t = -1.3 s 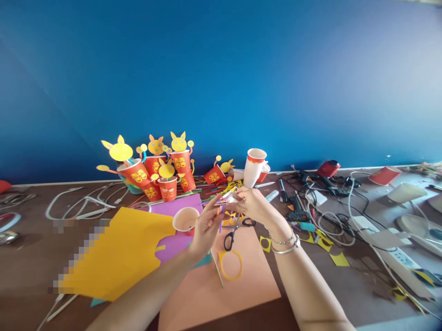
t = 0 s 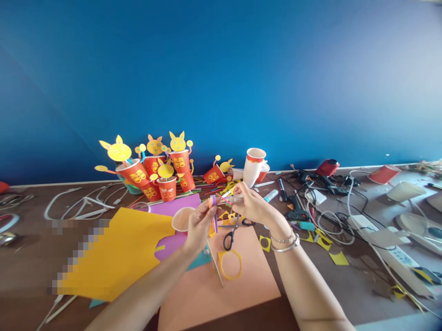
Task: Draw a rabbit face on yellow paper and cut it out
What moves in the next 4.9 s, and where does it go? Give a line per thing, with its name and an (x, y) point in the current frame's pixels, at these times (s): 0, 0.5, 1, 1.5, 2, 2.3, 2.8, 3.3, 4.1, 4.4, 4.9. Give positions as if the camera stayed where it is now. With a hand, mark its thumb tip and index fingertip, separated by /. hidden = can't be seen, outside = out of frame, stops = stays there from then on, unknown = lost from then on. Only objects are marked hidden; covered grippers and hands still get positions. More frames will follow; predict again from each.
bunch of purple, pink and orange straws: (215, 214) (217, 217) (220, 220) (222, 224) (221, 223) (221, 221) (218, 218) (221, 223) (221, 217) (220, 214) (222, 212)
small roll of clear tape: (232, 200) (231, 202) (234, 195) (230, 204) hidden hidden hidden (229, 218) (230, 222) (229, 221) (233, 218)
left hand: (216, 207)/(220, 199) (220, 209)/(223, 202) (223, 209)/(226, 205) (228, 212)/(231, 210) (228, 212)/(232, 209) (227, 212)/(231, 211) (223, 208)/(226, 207) (226, 211)/(230, 210) (227, 212)/(231, 214) (229, 211)/(229, 212) (228, 214)/(226, 208)
right hand: (236, 205)/(231, 192) (229, 208)/(229, 206) (237, 193)/(236, 197) (223, 204)/(227, 209) (220, 204)/(229, 211) (221, 205)/(226, 208) (221, 206)/(224, 215) (222, 207)/(226, 214) (222, 207)/(221, 209) (222, 206)/(223, 209) (221, 205)/(225, 209)

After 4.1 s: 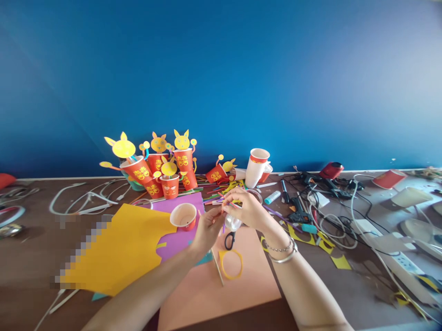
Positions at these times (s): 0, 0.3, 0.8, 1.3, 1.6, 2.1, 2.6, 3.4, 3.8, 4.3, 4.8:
bunch of purple, pink and orange straws: (224, 216) (223, 213) (225, 212) (224, 208) (225, 210) (229, 212) (231, 218) (225, 233) (226, 232) (222, 233) (217, 232)
small roll of clear tape: (233, 222) (232, 221) (236, 217) (231, 215) (232, 211) (236, 218) (240, 215) (233, 211) (229, 210) (225, 210) (219, 202)
left hand: (229, 212)/(234, 213) (232, 211)/(232, 211) (231, 214)/(229, 208) (229, 207)/(227, 212) (229, 208)/(228, 212) (232, 210)/(230, 215) (237, 217)/(233, 224) (240, 225)/(237, 229) (240, 225)/(236, 231) (238, 223)/(234, 230) (234, 218)/(231, 227)
right hand: (224, 207)/(223, 208) (225, 205)/(226, 208) (224, 204)/(228, 209) (228, 200)/(222, 197) (238, 208)/(222, 204) (237, 217)/(227, 214) (243, 208)/(230, 206) (240, 204)/(222, 205) (233, 200)/(227, 199) (221, 206)/(219, 197) (218, 207)/(217, 195)

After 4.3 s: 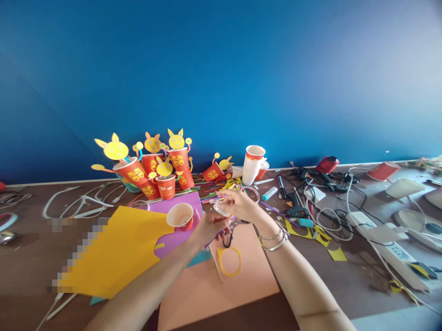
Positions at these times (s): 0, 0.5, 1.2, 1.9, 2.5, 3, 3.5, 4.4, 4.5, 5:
bunch of purple, pink and orange straws: (220, 232) (214, 231) (214, 229) (216, 220) (216, 220) (213, 219) (214, 222) stops
small roll of clear tape: (222, 209) (215, 201) (217, 206) (228, 207) (228, 206) (225, 208) (230, 205) (226, 207) (226, 207) (230, 209)
left hand: (235, 220)/(232, 228) (230, 216)/(228, 225) (225, 212)/(224, 216) (221, 205)/(223, 207) (220, 203)/(222, 204) (217, 202)/(220, 205) (220, 203)/(221, 207) (220, 203)/(221, 207) (218, 202)/(220, 206) (218, 202)/(220, 210)
right hand: (218, 205)/(215, 196) (215, 205)/(213, 194) (214, 209)/(212, 196) (227, 209)/(221, 198) (227, 210)/(218, 198) (225, 211)/(216, 198) (228, 204)/(224, 201) (223, 207)/(220, 201) (223, 209)/(218, 201) (228, 209)/(225, 206)

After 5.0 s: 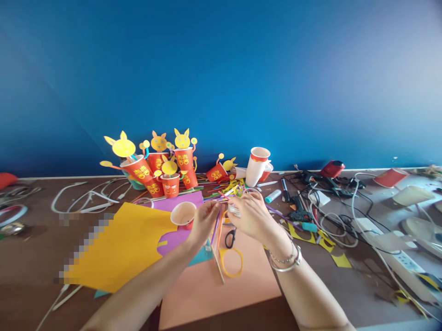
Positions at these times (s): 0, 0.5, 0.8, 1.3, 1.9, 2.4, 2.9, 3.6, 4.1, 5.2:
bunch of purple, pink and orange straws: (218, 224) (221, 224) (222, 225) (223, 225) (224, 224) (218, 226) (218, 225) (216, 221) (219, 215) (220, 214)
small roll of clear tape: (233, 210) (233, 207) (235, 208) (235, 207) (234, 206) (231, 212) (227, 204) (223, 198) (218, 191) (217, 191)
black-handled scissors: (231, 237) (231, 237) (231, 237) (231, 237) (231, 237) (231, 237) (231, 235) (240, 218) (247, 219) (236, 222)
left hand: (223, 202)/(224, 210) (228, 207)/(225, 211) (229, 209)/(224, 211) (228, 206)/(228, 209) (230, 209)/(226, 210) (225, 204)/(222, 208) (221, 201)/(218, 206) (214, 197)/(214, 201) (212, 196)/(211, 198) (211, 196)/(210, 199)
right hand: (232, 210)/(229, 206) (231, 209)/(227, 202) (232, 210)/(227, 203) (230, 210)/(225, 208) (229, 210)/(225, 204) (247, 215)/(242, 216) (241, 218)/(237, 218) (245, 205)/(240, 201) (248, 226)/(238, 225) (247, 223)/(233, 216)

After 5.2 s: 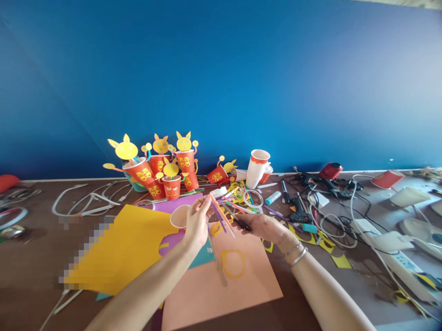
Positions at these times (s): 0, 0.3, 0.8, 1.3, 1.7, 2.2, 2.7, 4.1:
small roll of clear tape: (219, 192) (219, 193) (223, 196) (228, 206) hidden hidden hidden hidden
black-handled scissors: (240, 222) (243, 224) (239, 228) (248, 227) (252, 224) (245, 228) (245, 226) (235, 224)
left hand: (214, 197)/(212, 200) (214, 198)/(211, 200) (216, 200)/(215, 203) (225, 204)/(222, 206) (232, 222)/(233, 221) (232, 225)/(235, 226) (232, 223)/(235, 226) (215, 196)/(213, 198)
right hand: (248, 224)/(234, 217) (246, 232)/(236, 226) (239, 233)/(235, 235) (255, 238)/(242, 232) (262, 231)/(248, 224) (254, 232)/(246, 234) (255, 228)/(241, 226) (239, 227)/(238, 217)

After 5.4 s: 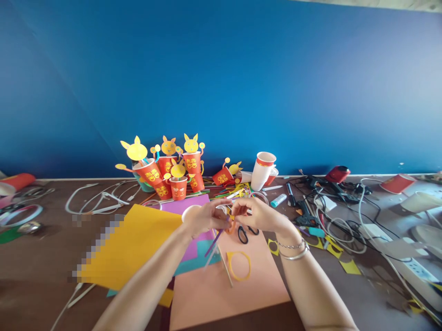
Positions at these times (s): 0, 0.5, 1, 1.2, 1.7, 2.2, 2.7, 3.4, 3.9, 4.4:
bunch of purple, pink and orange straws: (220, 234) (227, 222) (233, 222) (231, 219) (232, 207) (224, 202) (222, 204) (220, 200) (218, 201) (216, 199)
left hand: (233, 228)/(233, 203) (231, 207)/(227, 193) (229, 212)/(233, 207) (227, 208)/(230, 209) (231, 205)/(231, 207) (226, 200)/(223, 203) (227, 202)/(224, 208) (221, 196)/(221, 200) (226, 201)/(222, 206) (219, 195)/(219, 199)
right hand: (237, 217)/(233, 217) (231, 203)/(230, 205) (236, 194)/(237, 200) (235, 196)/(235, 201) (235, 199)/(235, 203) (224, 210)/(224, 209) (223, 212)/(223, 217) (225, 212)/(223, 214) (223, 210)/(221, 217) (221, 210)/(218, 213)

